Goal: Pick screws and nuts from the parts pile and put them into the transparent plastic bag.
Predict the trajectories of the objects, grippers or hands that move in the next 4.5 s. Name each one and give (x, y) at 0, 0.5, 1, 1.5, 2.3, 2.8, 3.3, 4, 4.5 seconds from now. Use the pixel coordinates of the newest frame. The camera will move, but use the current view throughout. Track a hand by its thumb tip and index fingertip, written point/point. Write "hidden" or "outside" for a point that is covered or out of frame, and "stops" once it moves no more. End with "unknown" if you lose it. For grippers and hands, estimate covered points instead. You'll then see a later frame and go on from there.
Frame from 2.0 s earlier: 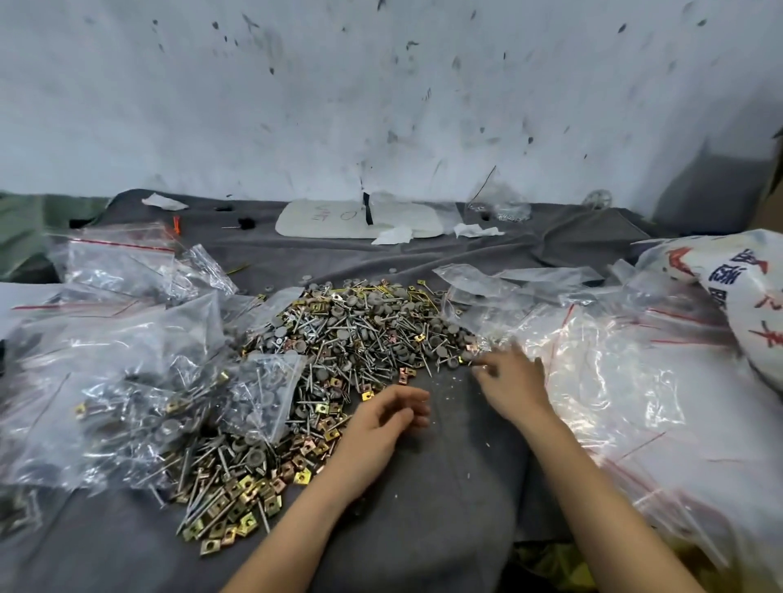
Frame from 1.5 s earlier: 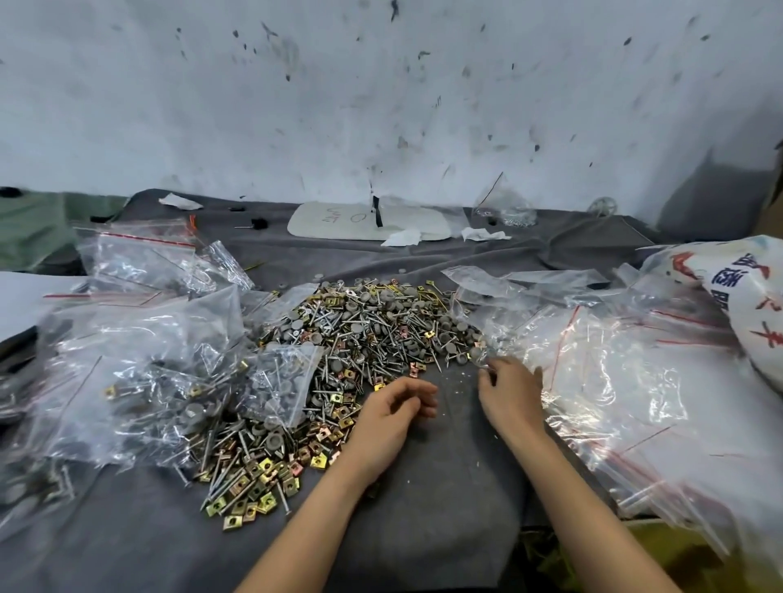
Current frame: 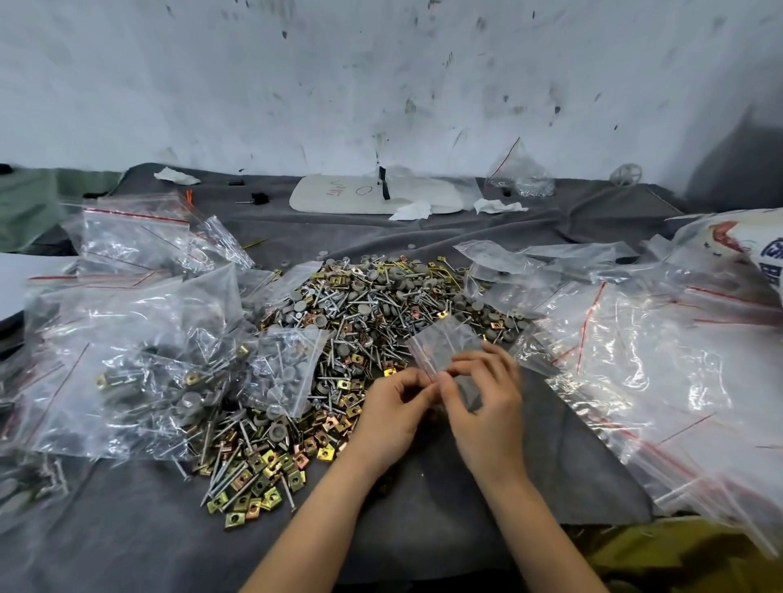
small clear zip bag: (444, 352) (451, 346) (448, 352) (441, 377) (470, 405) (467, 431) (471, 426) (463, 409) (452, 407)
silver screw: hidden hidden hidden hidden hidden hidden hidden (434, 417) (432, 434)
left hand: (439, 385)/(442, 398) (450, 396)/(435, 409) (405, 391)/(433, 391) (405, 382)/(439, 370) (428, 373)/(439, 384) (416, 372)/(429, 382) (413, 381)/(421, 391) (407, 375)/(417, 380) (406, 363)/(415, 361)
right hand: (439, 375)/(446, 372) (455, 380)/(456, 376) (467, 366)/(457, 373) (440, 384)/(444, 371) (425, 291)/(417, 285) (416, 304)/(405, 296) (439, 286)/(421, 270) (459, 328)/(458, 324) (461, 333)/(459, 333)

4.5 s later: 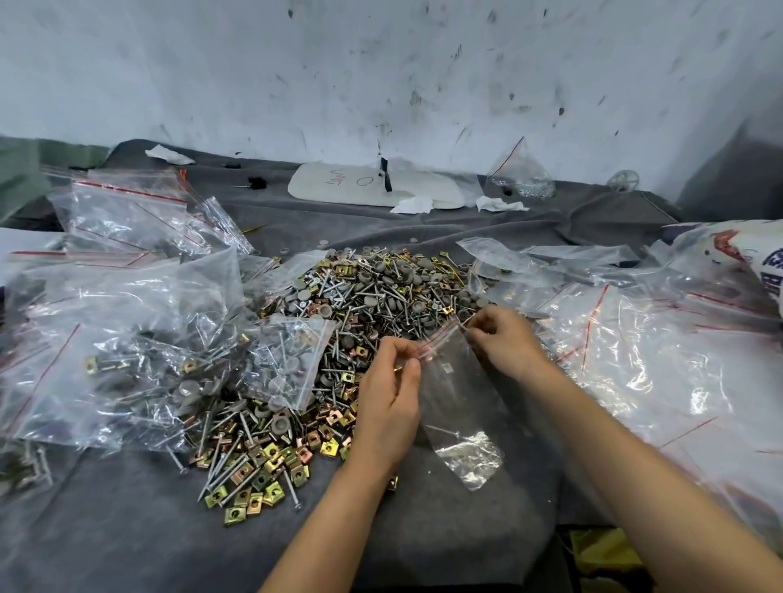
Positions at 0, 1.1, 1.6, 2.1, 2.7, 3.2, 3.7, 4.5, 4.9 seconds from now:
small clear zip bag: (462, 403) (458, 396) (439, 392) (462, 397) (463, 399) (462, 397) (443, 379) stops
left hand: (417, 358)/(426, 356) (405, 355)/(416, 350) (394, 351)/(403, 346) (405, 357)/(421, 351) (410, 357)/(426, 351) (410, 358)/(421, 351) (389, 350)/(404, 344) (382, 349)/(392, 344) (387, 349)/(392, 345)
right hand: (467, 329)/(465, 329) (447, 341)/(447, 339) (428, 330)/(432, 326) (455, 295)/(456, 288) (414, 302)/(413, 302) (422, 315)/(417, 320) (458, 316)/(451, 308) (468, 329)/(465, 309) (477, 328)/(477, 310)

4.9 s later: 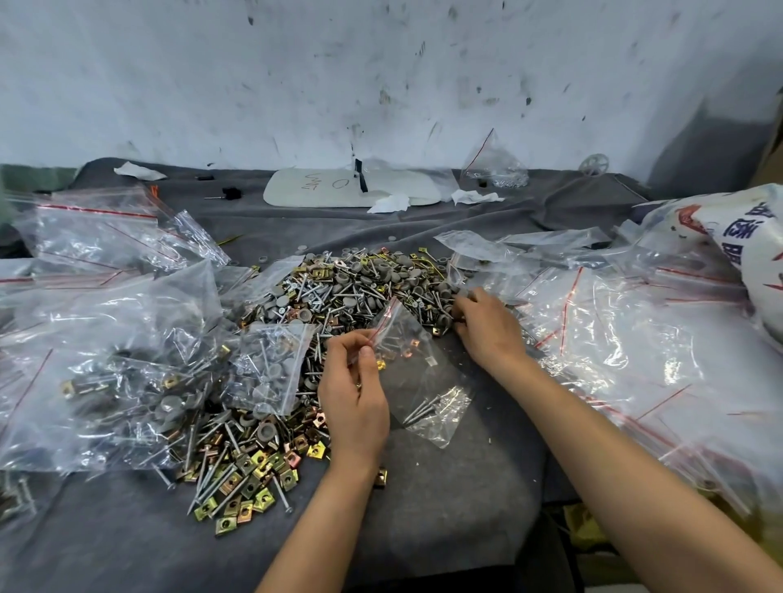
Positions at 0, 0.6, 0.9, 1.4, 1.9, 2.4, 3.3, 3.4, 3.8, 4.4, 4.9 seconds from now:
silver screw: hidden (390, 297) (410, 395) (423, 396) (423, 396) (423, 397) (423, 397) (422, 397) (422, 396) hidden hidden
silver screw: hidden hidden hidden hidden hidden hidden hidden hidden (444, 325) (403, 316) hidden
left hand: (367, 347)/(372, 343) (386, 350)/(395, 340) (383, 349)/(390, 342) (375, 345)/(383, 336) (374, 344)/(380, 338) (373, 344)/(381, 336) (372, 345)/(381, 335) (373, 344)/(380, 336) (372, 345)/(381, 334) (391, 345)/(396, 339) (385, 343)/(391, 336)
right hand: (459, 319)/(457, 302) (386, 282)/(381, 270) (423, 267)/(415, 255) (446, 327)/(444, 320) (458, 325)/(453, 310) (452, 322)/(451, 314) (448, 317)/(448, 314) (445, 318)/(448, 313) (444, 325)/(448, 319) (401, 289)/(404, 278) (474, 328)/(463, 321)

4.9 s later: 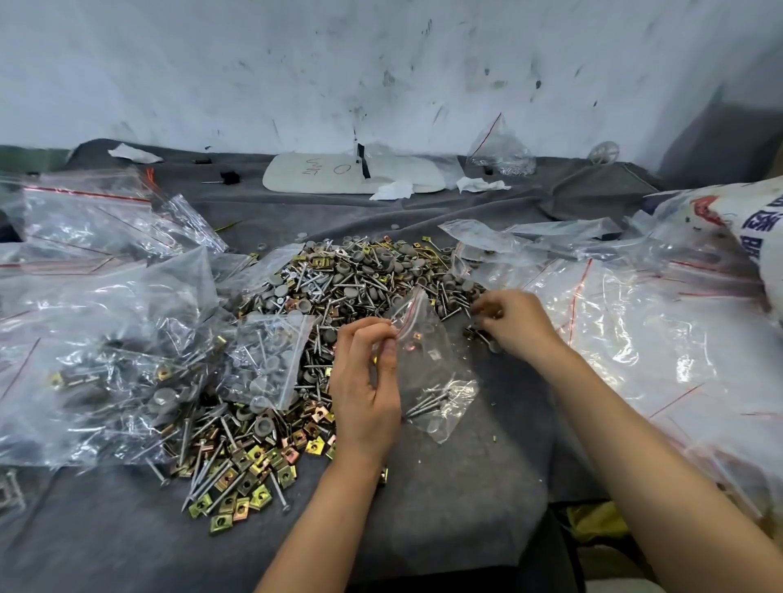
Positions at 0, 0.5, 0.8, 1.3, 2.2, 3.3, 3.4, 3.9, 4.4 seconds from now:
small clear zip bag: (431, 368) (429, 367) (430, 366) (429, 367) (437, 376) (421, 268) (436, 311) (437, 369) (425, 378)
left hand: (388, 337)/(394, 329) (384, 337)/(394, 329) (383, 335)/(389, 329) (382, 337)/(388, 329) (390, 339)/(397, 332) (419, 277)/(419, 267) (428, 341)/(422, 331) (419, 394)/(427, 386) (417, 401)/(431, 386)
right hand: (479, 321)/(468, 313) (469, 334)/(479, 327) (479, 304)/(465, 304) (488, 337)/(488, 324) (397, 291)/(398, 282) (475, 344)/(481, 333) (486, 344)/(485, 334) (504, 331)/(499, 328) (444, 351)/(441, 347)

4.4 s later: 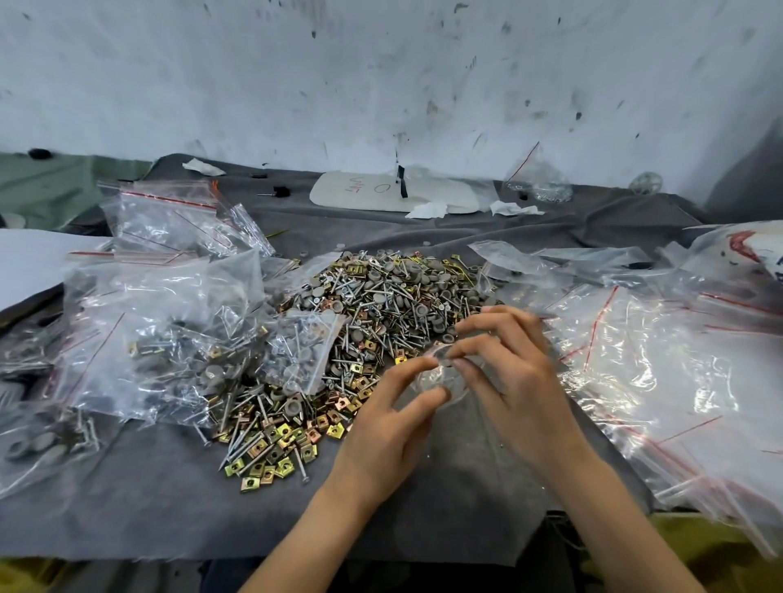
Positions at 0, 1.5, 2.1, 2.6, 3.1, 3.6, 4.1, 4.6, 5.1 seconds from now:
small clear zip bag: (438, 377) (444, 365) (438, 362) (427, 356) (431, 359) (425, 358) (431, 359) (433, 371) (420, 389)
left hand: (429, 396)/(443, 384) (426, 388)/(434, 379) (418, 386)/(427, 374) (407, 374)/(413, 367) stops
right hand: (457, 353)/(454, 350) (484, 315)/(490, 297) (447, 323)/(441, 310) (453, 303)/(454, 298) (445, 294)/(439, 288) (417, 312)/(419, 301) (408, 304)/(419, 303) (396, 318)/(391, 316) (384, 319)/(383, 318)

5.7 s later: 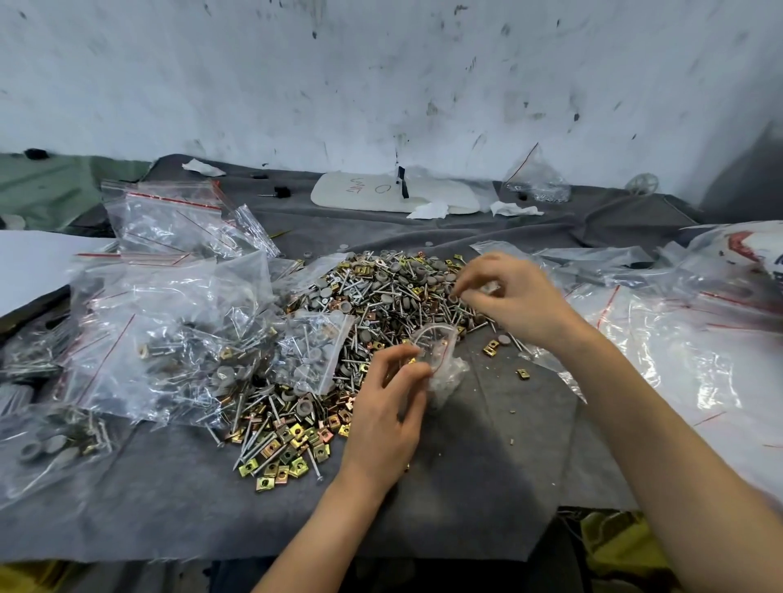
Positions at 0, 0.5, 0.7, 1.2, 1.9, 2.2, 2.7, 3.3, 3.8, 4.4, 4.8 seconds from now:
small clear zip bag: (438, 363) (439, 363) (441, 360) (442, 348) (401, 338) (436, 335) (450, 353) (438, 344) (449, 339) (450, 340) (445, 344)
left hand: (422, 379)/(428, 371) (424, 377)/(429, 368) (424, 375)/(427, 370) (425, 360)/(431, 356) (380, 289)/(392, 284) (414, 318)/(420, 319) (418, 324)/(420, 334) (407, 382)/(403, 368) (391, 394)/(397, 390) (373, 379)/(397, 375) (408, 330)/(421, 322)
right hand: (460, 295)/(452, 293) (498, 323)/(494, 320) (454, 304)/(450, 295) (487, 335)/(485, 323) (455, 367)/(449, 362) (466, 335)/(442, 336) (450, 345)/(433, 342) (467, 342)/(454, 330) (474, 339)/(463, 326) (475, 338)/(463, 329) (469, 342)/(458, 334)

